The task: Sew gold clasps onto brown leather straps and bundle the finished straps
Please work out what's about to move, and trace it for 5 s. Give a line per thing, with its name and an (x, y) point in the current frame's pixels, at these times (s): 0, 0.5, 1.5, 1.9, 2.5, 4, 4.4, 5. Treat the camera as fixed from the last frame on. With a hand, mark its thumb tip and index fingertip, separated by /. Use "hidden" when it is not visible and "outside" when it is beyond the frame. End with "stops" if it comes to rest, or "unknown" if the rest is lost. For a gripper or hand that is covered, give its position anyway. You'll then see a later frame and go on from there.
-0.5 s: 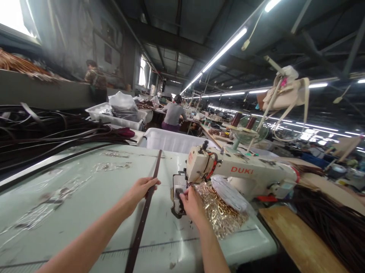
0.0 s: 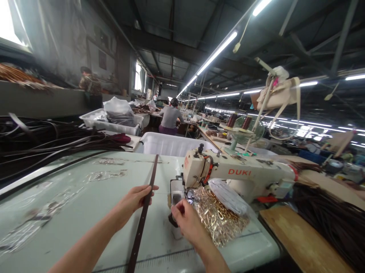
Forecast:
brown leather strap with gold clasp: (145, 207) (147, 205) (194, 203) (197, 201) (186, 208) hidden (188, 217) (193, 221)
left hand: (154, 186)/(157, 188) (151, 187)/(149, 191) (183, 208)/(190, 197) unknown
right hand: (172, 208)/(176, 212) (154, 188)/(156, 195) (211, 225)/(203, 215) (206, 224)/(200, 217) (192, 230)/(192, 225) unknown

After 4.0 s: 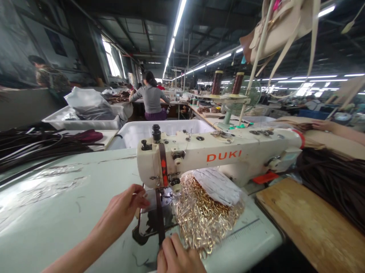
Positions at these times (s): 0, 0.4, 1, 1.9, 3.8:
brown leather strap with gold clasp: hidden (159, 228) (164, 234) (164, 234) (155, 198)
left hand: (145, 197)/(146, 199) (155, 217)/(164, 214) (155, 210)/(160, 209) (157, 214)/(162, 213) (140, 169)/(143, 168)

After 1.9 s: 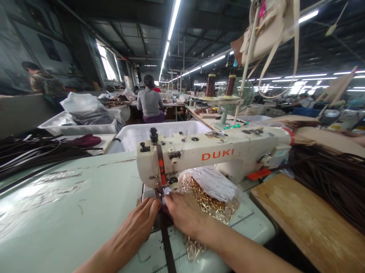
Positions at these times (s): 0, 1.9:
brown leather strap with gold clasp: (164, 231) (155, 198)
left hand: (157, 213)/(161, 212) (139, 171)/(142, 170)

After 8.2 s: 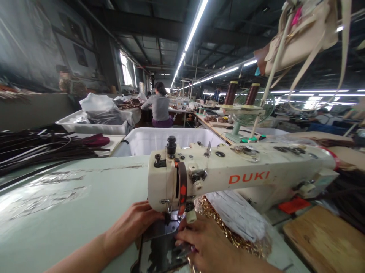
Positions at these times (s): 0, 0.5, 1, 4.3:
brown leather strap with gold clasp: (167, 219) (168, 218) (167, 216) (171, 255)
left hand: (161, 219)/(167, 222) (166, 213)/(173, 215) (166, 215)/(170, 220) outside/(171, 245)
right hand: (181, 249)/(176, 244) (177, 252)/(175, 243) (175, 245)/(174, 238) (182, 237)/(178, 235)

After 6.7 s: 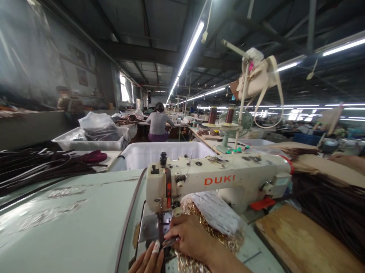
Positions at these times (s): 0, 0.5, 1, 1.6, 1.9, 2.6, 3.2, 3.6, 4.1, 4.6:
brown leather strap with gold clasp: (161, 234) (161, 233) (164, 243) (163, 258) (164, 258) (164, 264) (162, 268) (163, 267) (164, 267) outside

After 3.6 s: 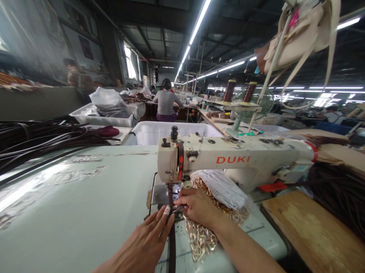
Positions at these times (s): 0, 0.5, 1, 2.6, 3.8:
brown leather strap with gold clasp: (172, 226) (173, 226) (174, 231) (170, 197) (154, 210)
left hand: (148, 272)/(174, 220) (163, 269)/(175, 218) outside/(173, 218) (169, 198)/(173, 201) (137, 219)/(144, 219)
right hand: (178, 208)/(173, 207) (178, 208)/(174, 208) (178, 208)/(174, 207) (178, 206)/(176, 208) (174, 230)/(167, 211)

